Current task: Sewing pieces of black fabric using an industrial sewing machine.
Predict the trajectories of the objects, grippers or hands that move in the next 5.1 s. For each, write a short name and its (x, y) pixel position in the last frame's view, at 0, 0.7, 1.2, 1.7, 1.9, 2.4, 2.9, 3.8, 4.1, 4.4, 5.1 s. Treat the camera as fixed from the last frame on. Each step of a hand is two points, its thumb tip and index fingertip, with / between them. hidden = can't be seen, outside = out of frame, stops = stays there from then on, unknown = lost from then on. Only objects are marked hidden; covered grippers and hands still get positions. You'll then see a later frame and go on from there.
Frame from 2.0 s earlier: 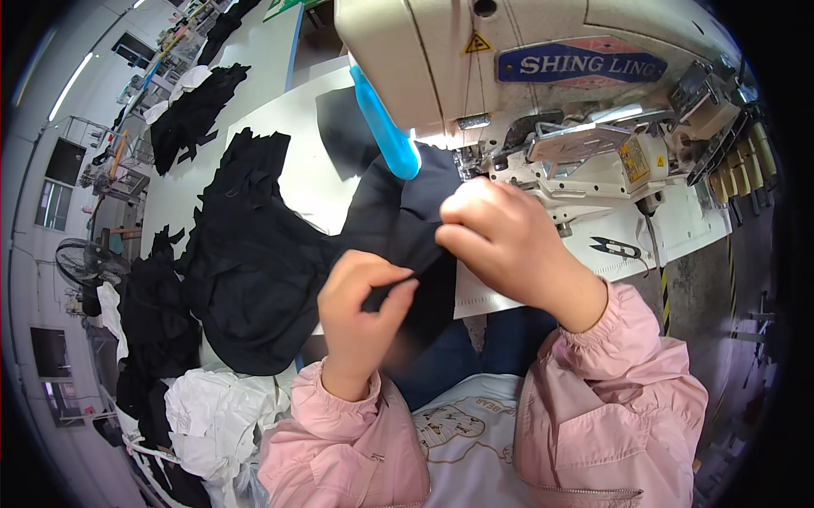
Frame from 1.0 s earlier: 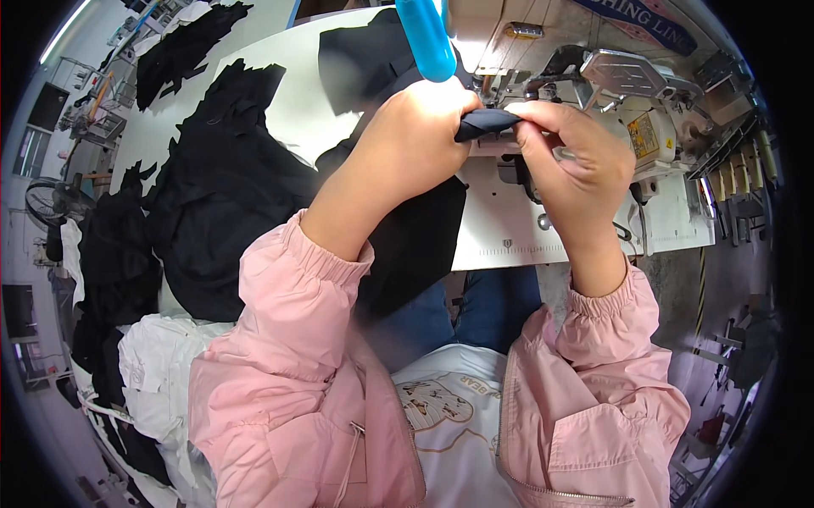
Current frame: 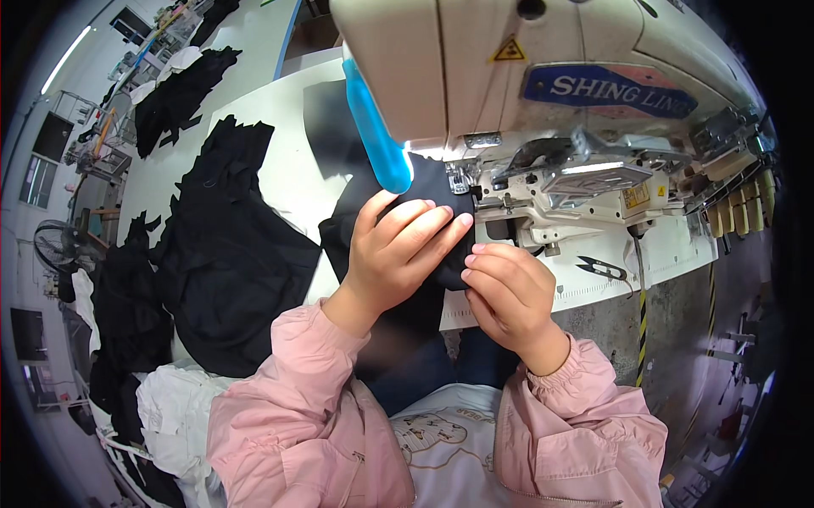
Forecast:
black fabric piece: (362, 197) (353, 184) (351, 177) (367, 187) (367, 188) (385, 218) (383, 227) (381, 228) (387, 206) (359, 178) (360, 188)
left hand: (437, 242)/(466, 219) (440, 230)/(459, 213) (442, 231)/(455, 217) (432, 225)/(446, 208) (432, 223)/(447, 207) (379, 275)/(394, 250) (374, 296)/(355, 264) (372, 302)/(370, 281) (435, 270)/(461, 232) (445, 218)/(455, 197) (445, 237)/(467, 212)
right hand: (469, 283)/(469, 274) (469, 258)/(469, 246) (474, 249)/(471, 234) (468, 237)/(465, 222) (470, 234)/(467, 220) (447, 251)/(439, 239) (416, 273)/(414, 263) (425, 271)/(425, 259) (466, 297)/(461, 284) (488, 232)/(489, 223) (482, 290)/(482, 280)

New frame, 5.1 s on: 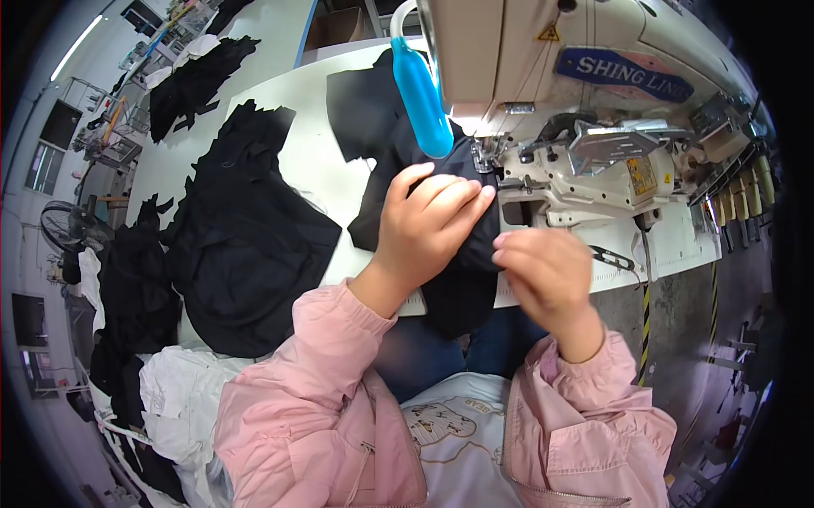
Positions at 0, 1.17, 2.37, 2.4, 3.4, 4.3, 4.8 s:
black fabric piece: (384, 165) (388, 164) (410, 185) (410, 189) (401, 198) (389, 169) (377, 152)
left hand: (464, 215)/(484, 192) (453, 220)/(485, 207) (400, 251)/(420, 219) (386, 257)/(405, 225) (376, 287)/(380, 273) (462, 215)/(481, 190) (469, 192)/(470, 176)
right hand: (499, 266)/(500, 255) (488, 239)/(486, 226) (481, 223)/(475, 213) (477, 224)/(471, 215) (447, 224)/(445, 218) (495, 252)/(488, 237) (505, 204)/(501, 192)

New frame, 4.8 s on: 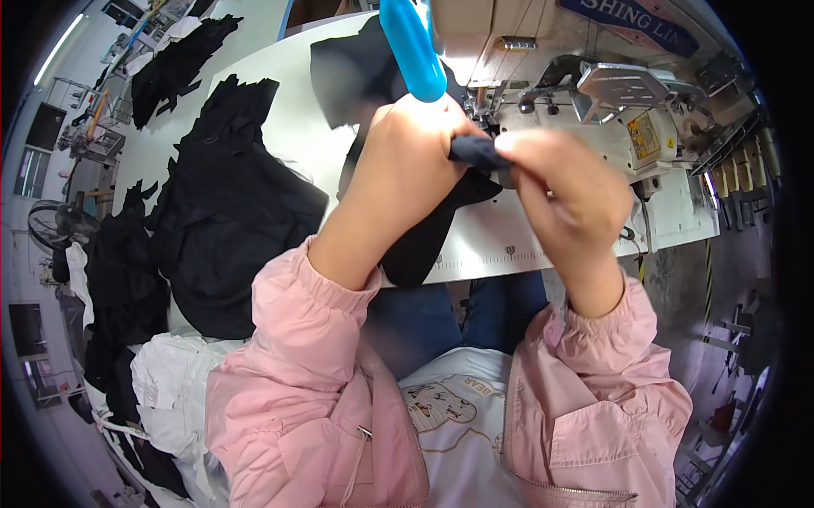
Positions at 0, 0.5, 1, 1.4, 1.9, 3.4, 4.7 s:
black fabric piece: (369, 112) (379, 120) (371, 115) (373, 109) (399, 159) (385, 156) (370, 115)
left hand: (467, 155)/(469, 138) (444, 188)/(480, 163) (447, 179)/(479, 159) (450, 173)/(466, 153) (368, 227)/(383, 208) (381, 239)/(359, 220) (454, 138)/(472, 126)
right hand: (509, 165)/(506, 150) (485, 236)/(481, 221) (487, 209)/(484, 195) (489, 191)/(484, 170) (476, 182)/(470, 170) (433, 199)/(438, 191) (519, 147)/(516, 127)

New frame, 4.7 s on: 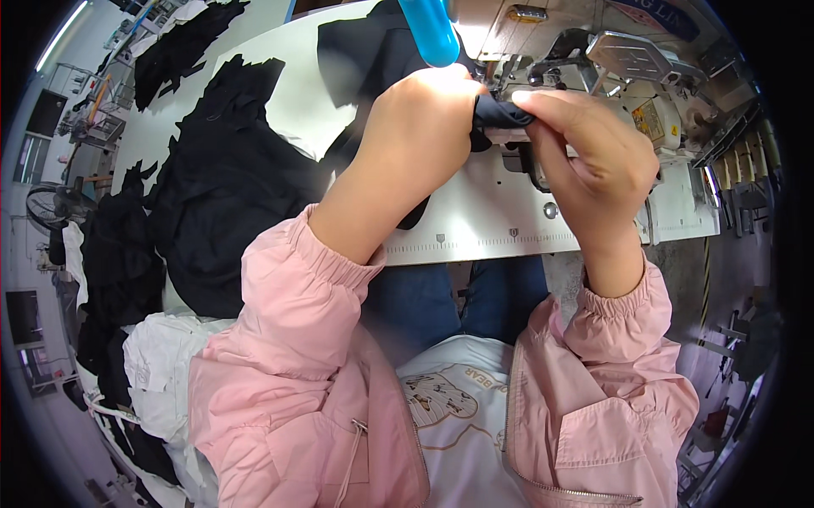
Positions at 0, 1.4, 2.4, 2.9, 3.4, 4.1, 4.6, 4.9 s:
black fabric piece: (375, 86) (398, 110) (380, 86) (390, 122) (384, 116) stops
left hand: (458, 114)/(477, 102) (452, 163)/(483, 135) (454, 155)/(466, 139) (323, 197)/(325, 175) (419, 233)/(390, 161) (391, 214)/(395, 185) (406, 211)/(389, 200) (462, 190)/(479, 153)
right hand: (524, 121)/(523, 99) (491, 200)/(488, 184) (497, 165)/(489, 143) (482, 164)/(475, 148) (418, 189)/(429, 177) (439, 160)/(434, 153) (446, 176)/(441, 161) (494, 226)/(490, 202)

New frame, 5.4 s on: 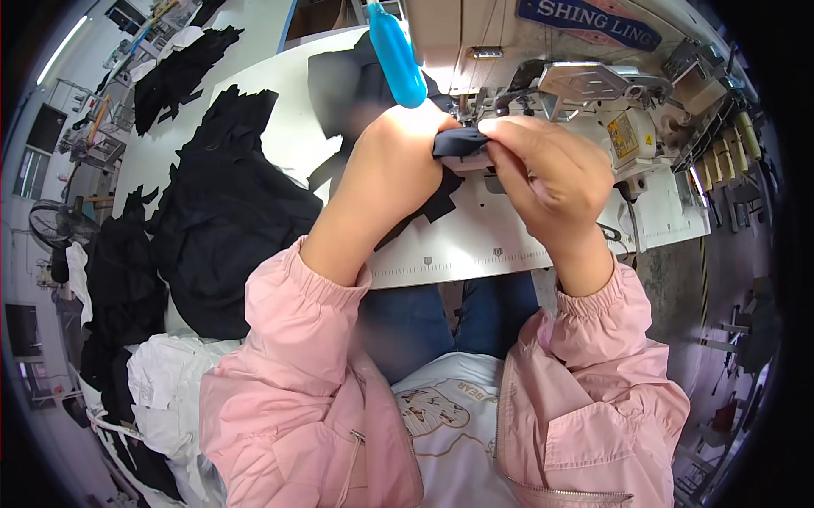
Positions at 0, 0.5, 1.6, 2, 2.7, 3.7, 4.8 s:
black fabric piece: (369, 112) (360, 122) (369, 126) (365, 123) (375, 138) (381, 147) (382, 145)
left hand: (434, 144)/(451, 130) (454, 152)/(454, 143) (440, 193)/(466, 168) (439, 189)/(467, 171) (408, 212)/(418, 196) (383, 207)/(385, 187) (459, 236)/(455, 173)
right hand: (486, 140)/(490, 127) (487, 166)/(490, 154) (472, 240)/(473, 223) (474, 213)/(472, 197) (468, 189)/(460, 171) (440, 186)/(426, 179) (459, 233)/(462, 219)

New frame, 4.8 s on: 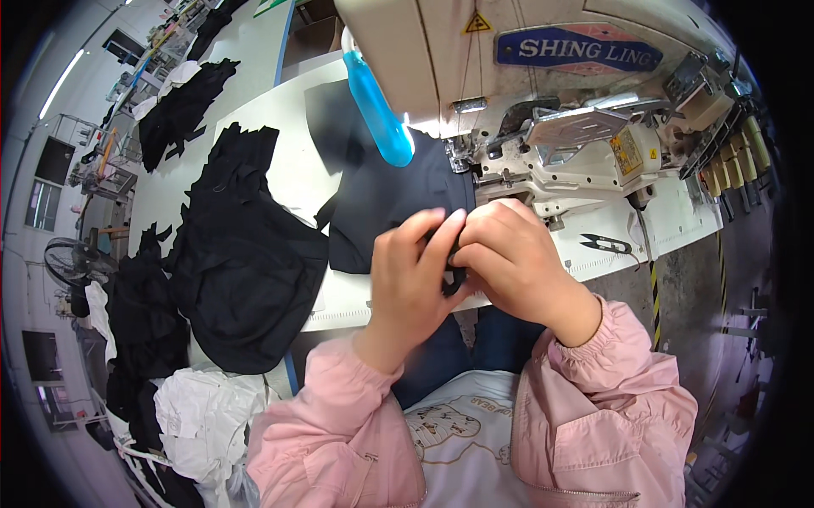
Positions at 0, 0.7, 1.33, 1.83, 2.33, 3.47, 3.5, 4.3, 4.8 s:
black fabric piece: (382, 188) (356, 159) (372, 173) (366, 170) (367, 170) (387, 187) (388, 187) (382, 194) (366, 183)
left hand: (466, 270)/(456, 212) (441, 177)/(455, 163) (456, 217)/(471, 191) (444, 221)/(467, 198) (445, 221)/(466, 205) (408, 241)/(381, 210) (410, 240)/(382, 209) (434, 284)/(424, 257) (453, 213)/(460, 185)
right hand: (463, 271)/(466, 257) (477, 176)/(485, 171) (481, 259)/(484, 252) (471, 270)/(472, 258) (475, 248)/(474, 239) (453, 224)/(442, 211) (451, 223)/(441, 211) (462, 260)/(457, 246) (492, 269)/(480, 259)

